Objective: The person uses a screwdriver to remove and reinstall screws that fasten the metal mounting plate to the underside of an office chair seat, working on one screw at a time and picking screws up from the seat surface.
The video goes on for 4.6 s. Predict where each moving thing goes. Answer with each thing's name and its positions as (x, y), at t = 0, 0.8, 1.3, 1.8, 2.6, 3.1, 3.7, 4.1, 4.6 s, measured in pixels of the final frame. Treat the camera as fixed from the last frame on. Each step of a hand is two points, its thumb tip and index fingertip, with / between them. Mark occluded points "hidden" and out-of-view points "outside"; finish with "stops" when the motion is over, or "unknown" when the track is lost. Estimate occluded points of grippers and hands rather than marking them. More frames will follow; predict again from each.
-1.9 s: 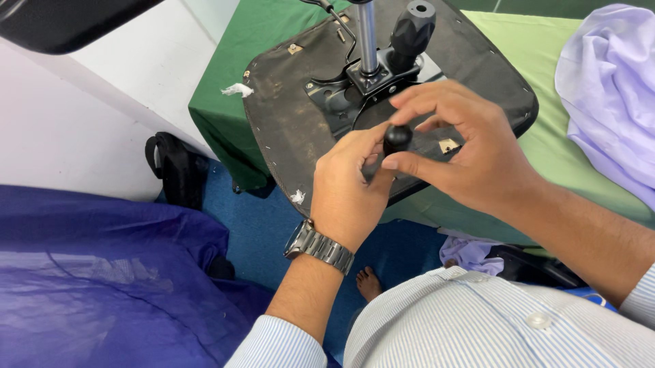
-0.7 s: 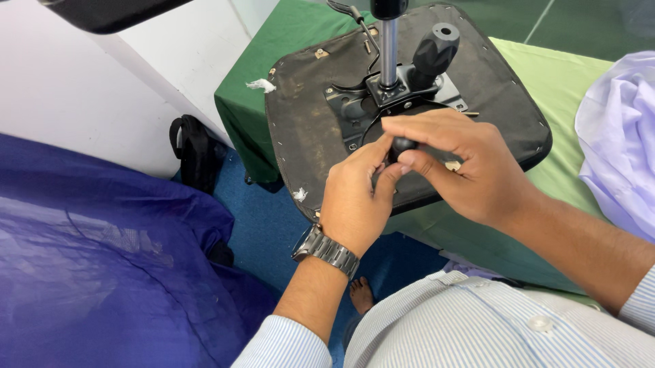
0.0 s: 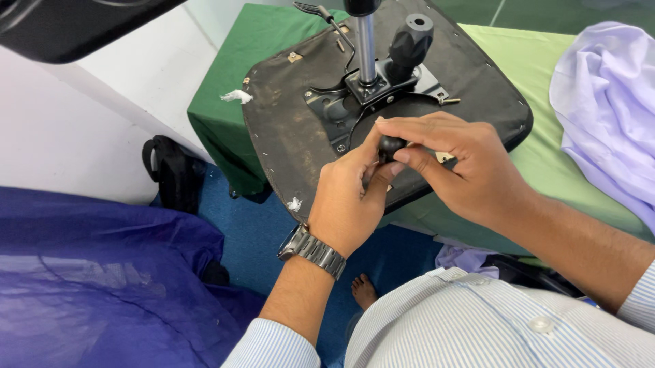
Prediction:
black-handled screwdriver: (389, 149) (406, 157) (404, 144) (394, 142) (389, 152) (384, 148) (382, 147) (373, 155) (356, 145)
left hand: (395, 171)/(384, 120) (405, 179)/(404, 131) (402, 173)/(393, 102) (403, 162)/(389, 79) (406, 174)/(383, 130) (391, 168)/(360, 95) (382, 167)/(348, 99) (381, 168)/(359, 122) (380, 162)/(335, 111)
right hand: (399, 159)/(382, 124) (387, 171)/(408, 138) (401, 154)/(415, 121) (395, 153)/(394, 118) (384, 171)/(393, 135) (390, 156)/(372, 121) (386, 159)/(368, 119) (371, 178)/(377, 139) (356, 163)/(342, 136)

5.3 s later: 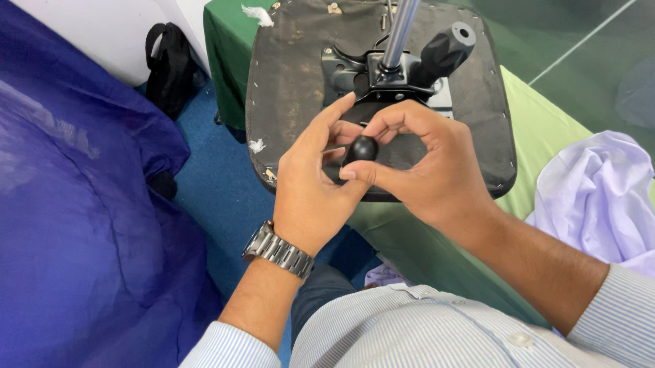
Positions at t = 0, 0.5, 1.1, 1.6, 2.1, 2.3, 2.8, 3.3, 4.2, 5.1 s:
black-handled screwdriver: (359, 152) (369, 154) (377, 158) (385, 162) (387, 161) (390, 161) (392, 165) (388, 163) (387, 164) (384, 154)
left hand: (368, 163)/(349, 93) (374, 172)/(353, 92) (393, 190)/(362, 92) (390, 183)/(368, 100) (401, 201)/(374, 106) (394, 182)/(383, 102) (390, 188)/(376, 105) (389, 184)/(366, 96) (391, 193)/(369, 111) (394, 186)/(374, 107)
right hand: (353, 170)/(370, 135) (357, 171)/(375, 133) (363, 176)/(396, 136) (370, 180)/(406, 138) (380, 175)/(408, 137) (377, 183)/(409, 131) (380, 186)/(410, 136) (372, 186)/(407, 135) (370, 178)/(406, 139) (377, 168)/(404, 132)

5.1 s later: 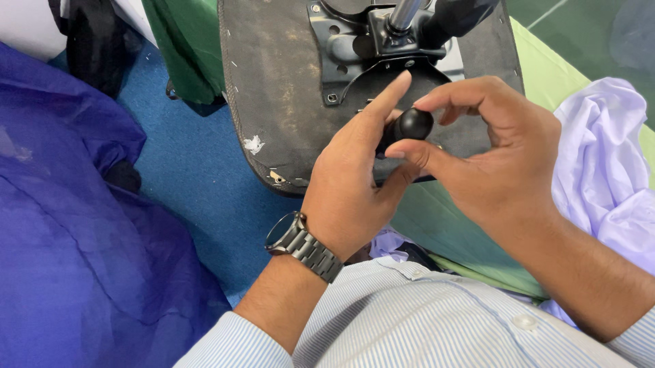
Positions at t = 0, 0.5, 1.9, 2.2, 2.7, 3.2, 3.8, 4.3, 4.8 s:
black-handled screwdriver: (404, 130) (431, 118) (405, 140) (375, 152) (359, 162) (354, 162) (350, 168) (360, 138) (350, 131)
small metal screw: (361, 110) hidden (360, 130) (329, 152) (310, 162) stops
left hand: (414, 165)/(397, 76) (440, 162)/(402, 74) (265, 160)/(269, 142) (275, 178)/(270, 155) (295, 182)/(284, 159) (310, 175)/(307, 157) (318, 171)/(317, 162) (309, 169)/(316, 168) (318, 173)/(315, 168)
right hand: (394, 146)/(426, 103) (430, 111)/(431, 73) (365, 134)/(372, 112) (332, 149)/(336, 124) (321, 161)/(321, 137) (316, 156)/(322, 135) (316, 167)/(327, 150) (352, 131)/(368, 97) (343, 126)/(374, 95)

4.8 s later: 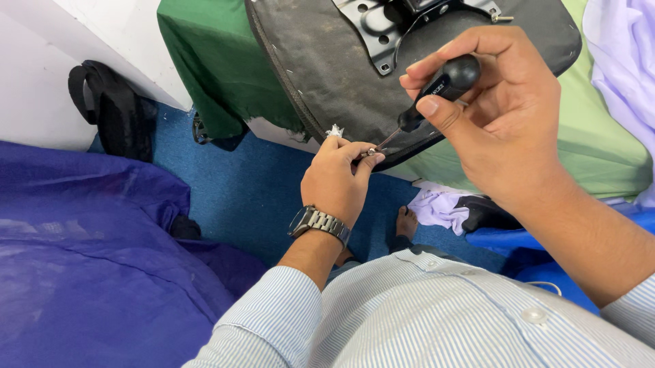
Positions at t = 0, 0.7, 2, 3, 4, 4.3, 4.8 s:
black-handled screwdriver: (428, 102) (400, 104) (407, 91) (402, 99) (404, 101) (403, 98) (408, 102)
left hand: (380, 157)/(375, 153) (378, 154)/(373, 149) (372, 150)/(371, 142) stops
right hand: (417, 99)/(447, 54) (415, 107)/(404, 45) (431, 94)/(417, 44) (392, 95)/(388, 49) (398, 96)/(398, 54) (421, 91)/(411, 46) (396, 103)/(399, 57)

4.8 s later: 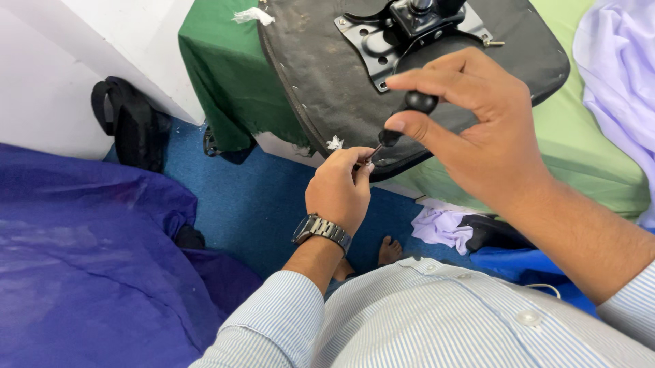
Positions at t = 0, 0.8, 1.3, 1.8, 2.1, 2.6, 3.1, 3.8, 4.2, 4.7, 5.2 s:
black-handled screwdriver: (401, 121) (400, 116) (396, 114) (403, 117) (402, 120) (400, 129) (418, 132) (427, 123) stops
small metal screw: (365, 162) (380, 171) hidden hidden hidden hidden hidden hidden hidden hidden hidden
left hand: (368, 165)/(371, 155) (407, 158)/(383, 101) (392, 151)/(381, 83) (409, 144)/(383, 65) (419, 137)/(398, 91) (410, 151)/(398, 108) (417, 155)/(419, 106) (414, 150)/(409, 61) (413, 149)/(410, 63) (418, 143)/(412, 70) (425, 144)/(416, 67)
right hand: (390, 121)/(391, 80) (394, 123)/(396, 76) (414, 123)/(399, 79) (420, 128)/(401, 86) (397, 132)/(401, 88) (398, 146)/(414, 94) (410, 147)/(433, 94) (436, 140)/(431, 94) (419, 156)/(430, 94) (414, 142)/(422, 88) (422, 140)/(442, 95)

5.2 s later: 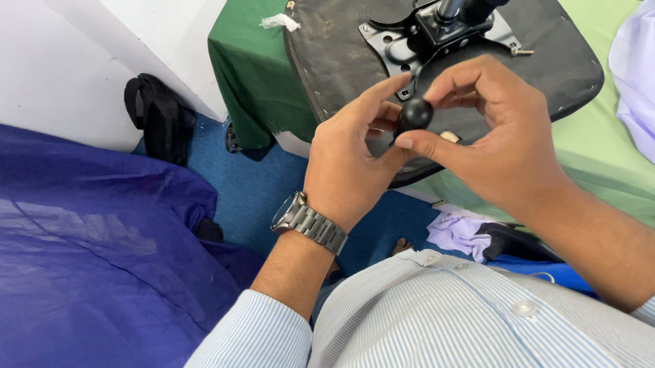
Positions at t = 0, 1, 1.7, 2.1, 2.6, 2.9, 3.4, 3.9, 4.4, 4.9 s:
black-handled screwdriver: (411, 121) (421, 127) (418, 115) (421, 121) (416, 115) (418, 122) (421, 130) (426, 128) (422, 121) (413, 117)
left hand: (416, 144)/(403, 67) (428, 152)/(422, 94) (413, 137)/(408, 43) (415, 145)/(411, 51) (412, 139)/(406, 40) (422, 149)/(408, 55) (422, 155)/(424, 66) (433, 161)/(433, 74) (437, 161)/(427, 67) (427, 150)/(414, 72)
right hand: (408, 139)/(430, 95) (403, 143)/(431, 99) (424, 134)/(422, 89) (411, 147)/(424, 96) (414, 144)/(419, 89) (410, 139)/(434, 102) (406, 146)/(426, 101) (409, 143)/(433, 101) (417, 129)/(439, 90) (411, 130)/(430, 91)

